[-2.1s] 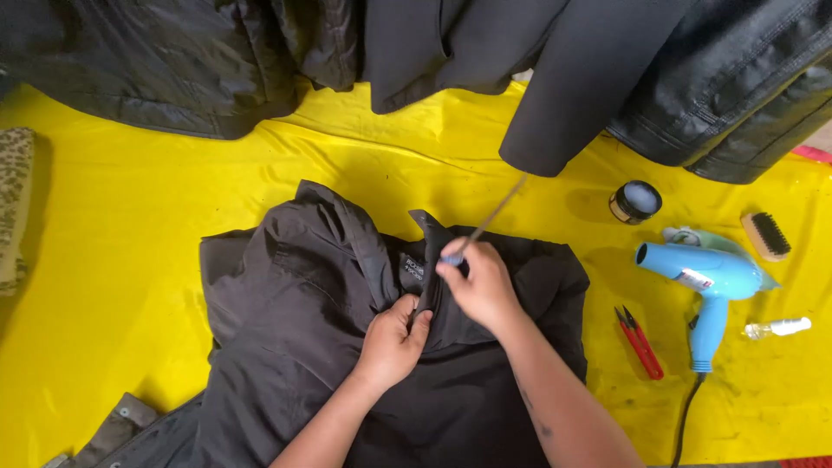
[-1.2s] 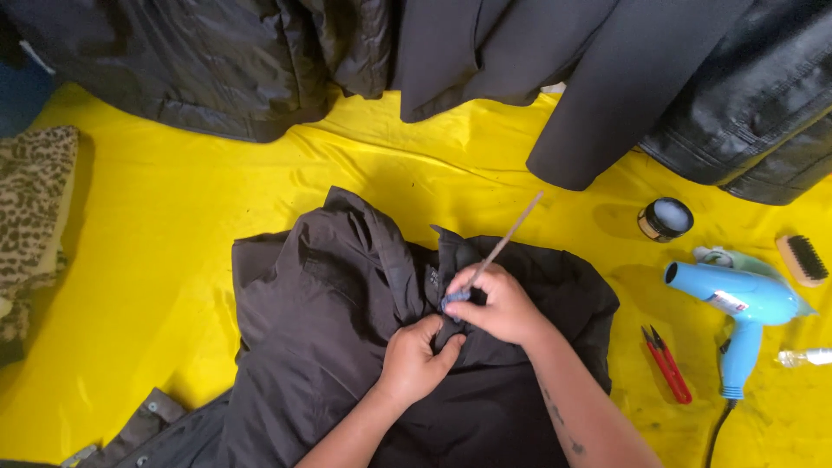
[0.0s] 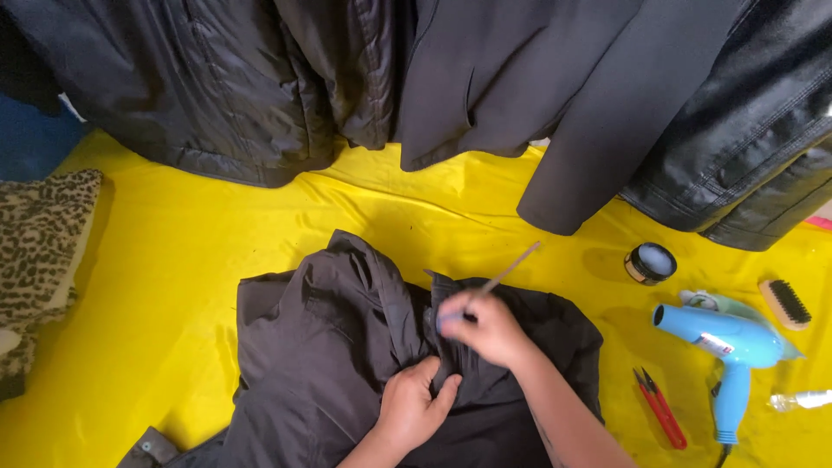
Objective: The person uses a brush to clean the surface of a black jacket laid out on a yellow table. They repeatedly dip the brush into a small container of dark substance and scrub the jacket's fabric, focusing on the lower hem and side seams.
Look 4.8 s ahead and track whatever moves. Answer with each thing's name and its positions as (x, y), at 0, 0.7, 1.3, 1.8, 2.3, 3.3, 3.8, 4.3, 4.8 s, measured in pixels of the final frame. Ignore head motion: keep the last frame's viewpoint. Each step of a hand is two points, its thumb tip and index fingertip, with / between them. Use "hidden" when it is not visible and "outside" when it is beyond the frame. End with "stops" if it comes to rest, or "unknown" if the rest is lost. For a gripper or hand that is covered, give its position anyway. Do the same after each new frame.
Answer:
thin wooden stick brush with blue tip: (491, 283) (501, 259) (502, 268) (514, 283) (515, 297) (520, 328) (540, 316) (551, 296) (537, 290)
right hand: (445, 323)/(437, 316) (453, 287)/(459, 282) (453, 289)/(456, 286) (456, 296)/(459, 290) (451, 321)/(454, 311) (458, 356)/(465, 352) (480, 349)/(480, 342) (484, 311)/(480, 302) (472, 295)/(474, 285)

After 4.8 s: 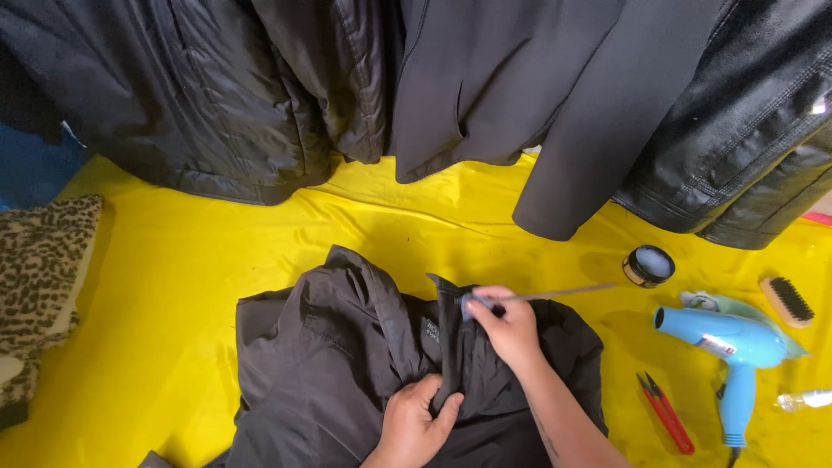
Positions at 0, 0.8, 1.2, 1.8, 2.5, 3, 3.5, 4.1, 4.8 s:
thin wooden stick brush with blue tip: (536, 296) (528, 340) (540, 315) (535, 327) (520, 359) (529, 362) (523, 343) (526, 363) (521, 306)
right hand: (471, 304)/(473, 295) (460, 360)/(464, 356) (471, 329)/(472, 316) (463, 356)/(468, 345) (452, 390)/(454, 379) (462, 383)/(464, 375) (462, 369)/(459, 359) (457, 371)/(457, 363) (464, 317)/(462, 310)

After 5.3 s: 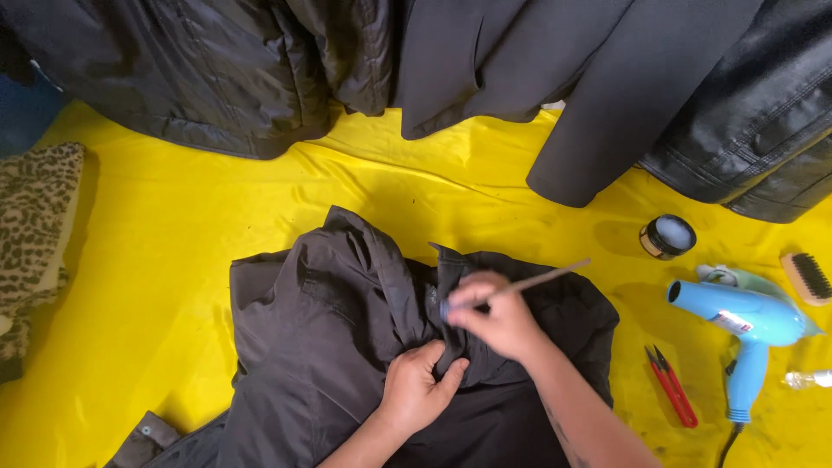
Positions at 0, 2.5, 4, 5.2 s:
black padded jacket: (380, 361) (384, 232) (368, 289) (407, 225)
thin wooden stick brush with blue tip: (515, 287) hidden (411, 448) (498, 340)
left hand: (462, 361)/(427, 375) (481, 411)/(485, 315) (338, 444)/(300, 386) (306, 330)/(268, 310)
right hand: (447, 314)/(448, 308) (592, 255)/(587, 220) (381, 453)/(383, 426) (465, 338)/(470, 297)

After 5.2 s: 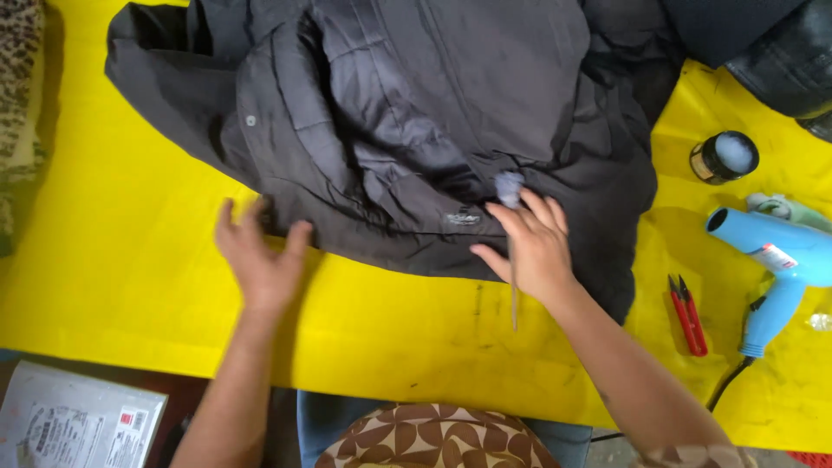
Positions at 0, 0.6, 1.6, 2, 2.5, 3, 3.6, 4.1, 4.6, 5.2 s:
black padded jacket: (422, 117) (395, 147) (427, 133) (443, 153) (443, 137) (454, 108) (453, 147) (440, 149) (437, 157) (430, 163)
thin wooden stick brush with blue tip: (512, 254) (565, 274) (580, 284) (591, 282) (501, 266) (547, 204) (605, 222) (492, 289) (420, 289) (442, 277)
left hand: (306, 228)/(264, 203) (276, 265)/(279, 259) (353, 251)/(379, 224) (380, 312)/(380, 302) (436, 284)/(454, 232) (472, 253)/(471, 192) (416, 265)/(425, 242) (413, 274)/(414, 235) (399, 266)/(414, 235) (397, 264)/(414, 237)
right hand: (477, 250)/(488, 205) (531, 261)/(551, 223) (552, 250)/(567, 236) (562, 250)/(572, 236) (472, 244)/(479, 215) (525, 195)/(537, 163) (569, 193)/(558, 180) (436, 275)/(441, 263) (412, 292)/(405, 290) (408, 282)/(412, 270)

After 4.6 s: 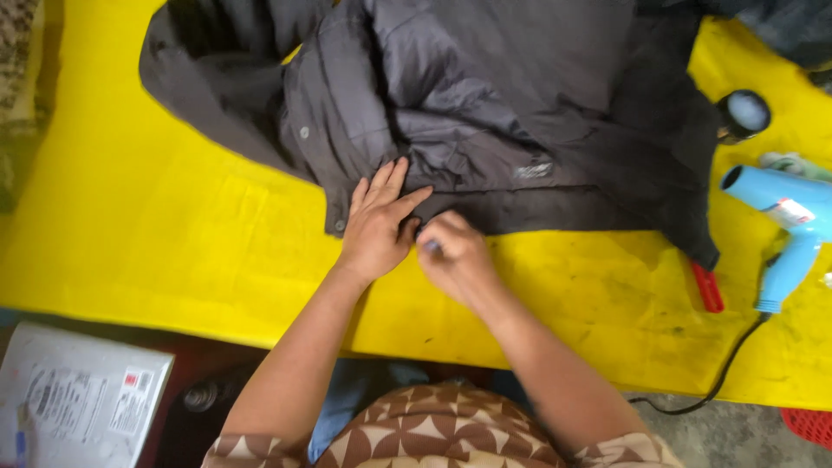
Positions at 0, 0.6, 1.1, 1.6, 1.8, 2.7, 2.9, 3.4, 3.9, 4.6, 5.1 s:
black padded jacket: (455, 104) (450, 110) (459, 84) (480, 72) (480, 72) (480, 72) (480, 72) (480, 72) (480, 72) (480, 72) (474, 100)
thin wooden stick brush with blue tip: (435, 244) (458, 232) (493, 225) outside outside outside (817, 82) outside outside (578, 172) (583, 172)
left hand: (414, 223)/(429, 190) (411, 221)/(429, 192) (416, 219)/(434, 191) (463, 233)/(444, 177) (462, 231)/(444, 179) (463, 229)/(445, 178) (463, 229)/(443, 178) (463, 229)/(444, 177) (463, 230)/(443, 179) (405, 176)/(380, 149) (333, 168)/(318, 143)
right hand: (426, 249)/(421, 244) (422, 238)/(427, 225) (446, 236)/(449, 226) (804, 89)/(826, 88) (765, 94)/(779, 94) (755, 84)/(767, 83) (745, 89)/(754, 89) (751, 93)/(762, 97) (815, 61)/outside (509, 191)/(513, 178) (511, 186)/(515, 177)

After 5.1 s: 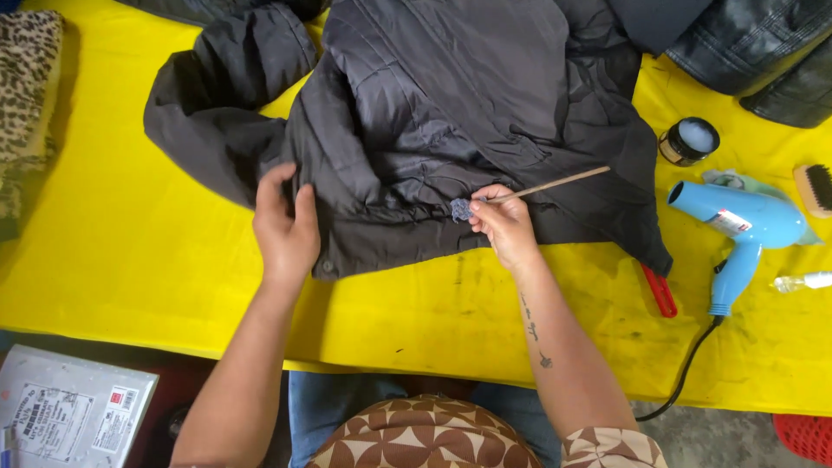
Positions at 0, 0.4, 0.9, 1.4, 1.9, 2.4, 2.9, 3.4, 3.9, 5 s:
thin wooden stick brush with blue tip: (530, 190) (533, 193) (531, 205) (512, 213) (506, 219) (530, 210) (537, 211) (525, 213) (520, 226) (531, 226)
left hand: (301, 189)/(287, 168) (358, 225)/(362, 216) (385, 266)/(398, 245) (386, 258)/(399, 244) (388, 261)/(398, 252) (398, 257)/(385, 254) (414, 267)/(424, 218) (414, 271)/(424, 219) (404, 238)/(423, 211) (354, 261)/(353, 247)
right hand: (468, 204)/(473, 197) (472, 203)/(475, 200) (466, 207)/(468, 212) (457, 231)/(471, 236) (452, 239)/(469, 243) (477, 229)/(494, 232) (466, 220)/(475, 225) (467, 227)/(484, 233) (460, 237)/(476, 245) (471, 236)/(482, 241)

